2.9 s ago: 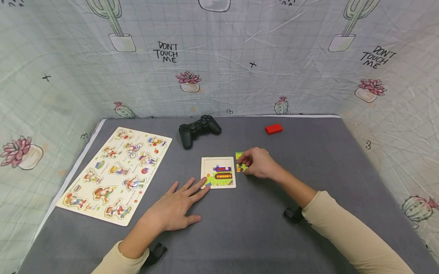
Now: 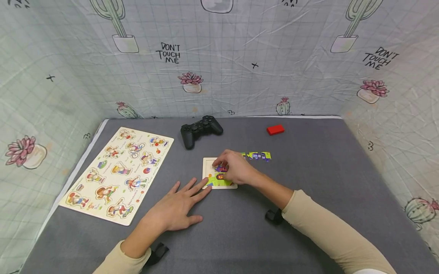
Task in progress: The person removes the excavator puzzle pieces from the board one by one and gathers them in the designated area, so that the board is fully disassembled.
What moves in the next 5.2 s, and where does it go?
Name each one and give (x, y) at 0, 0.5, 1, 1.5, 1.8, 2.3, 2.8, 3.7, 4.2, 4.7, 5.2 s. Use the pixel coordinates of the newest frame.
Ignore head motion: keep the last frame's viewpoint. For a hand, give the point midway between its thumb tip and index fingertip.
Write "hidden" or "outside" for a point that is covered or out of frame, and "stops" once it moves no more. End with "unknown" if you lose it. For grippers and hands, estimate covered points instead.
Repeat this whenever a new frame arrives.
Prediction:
purple and red puzzle piece: (220, 171) (220, 170) (221, 170) (223, 170) (226, 170) (232, 169) (238, 170) (253, 168) stops
right hand: (217, 172) (216, 174) (216, 173) (221, 171) (224, 171) (229, 171) (236, 170) (252, 167) stops

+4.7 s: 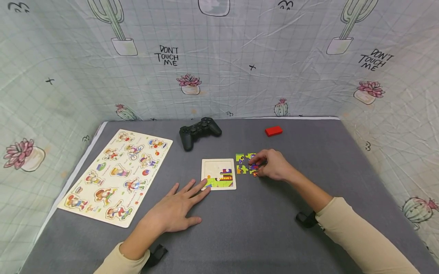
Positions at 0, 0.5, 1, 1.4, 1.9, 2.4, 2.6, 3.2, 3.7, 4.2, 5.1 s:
purple and orange striped puzzle piece: (227, 174) (227, 174) (227, 174) (227, 174) (227, 174) (226, 173) (227, 173) (226, 173) (227, 173) (227, 173) (236, 169)
right hand: (252, 169) (253, 169) (243, 170) (230, 172) (225, 175) (223, 176) (223, 175) (223, 174) (224, 175) (224, 175) (234, 171)

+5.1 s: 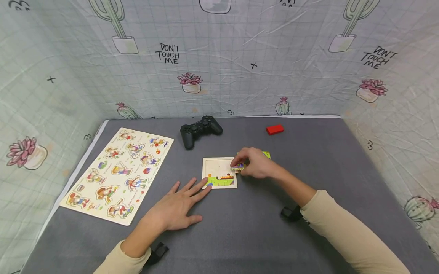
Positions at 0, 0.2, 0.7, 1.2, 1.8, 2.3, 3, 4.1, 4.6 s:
purple and orange striped puzzle piece: (237, 167) (242, 167) (253, 167) (264, 167) (267, 168) (267, 168) (267, 168) hidden (267, 167)
right hand: (235, 170) (240, 169) (251, 169) (262, 168) (266, 169) (266, 170) (266, 170) (247, 169) (223, 174)

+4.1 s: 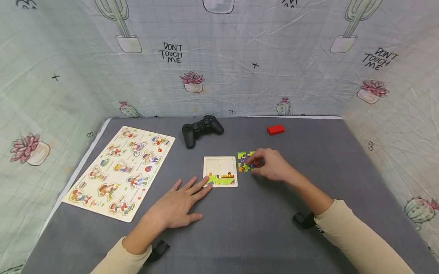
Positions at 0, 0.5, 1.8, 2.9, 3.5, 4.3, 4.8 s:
green and blue corner puzzle piece: (211, 180) (211, 180) (210, 180) (211, 178) (212, 178) (226, 177) (234, 176)
right hand: (248, 169) (224, 173) (212, 180) (210, 180) (212, 179) (225, 178) (235, 177)

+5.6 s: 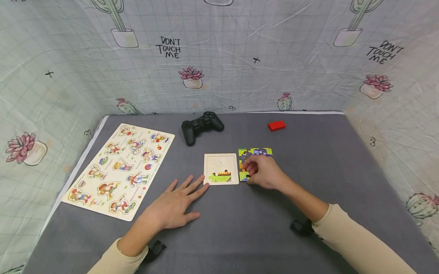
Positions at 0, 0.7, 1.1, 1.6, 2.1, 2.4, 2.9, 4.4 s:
right hand: (245, 177) (245, 178) (245, 178) (245, 178) (241, 176) (230, 175) (216, 178) (214, 179)

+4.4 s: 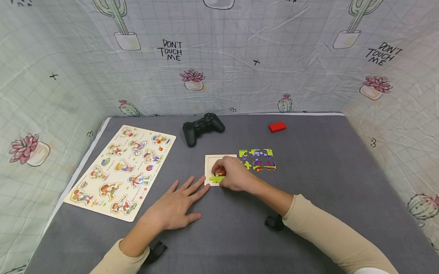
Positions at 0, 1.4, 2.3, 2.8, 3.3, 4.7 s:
green edge puzzle piece: (218, 179) (219, 178) (229, 177) (235, 176) (242, 176) (259, 179)
right hand: (215, 180) (217, 179) (228, 178) (233, 178) (241, 177) (258, 179)

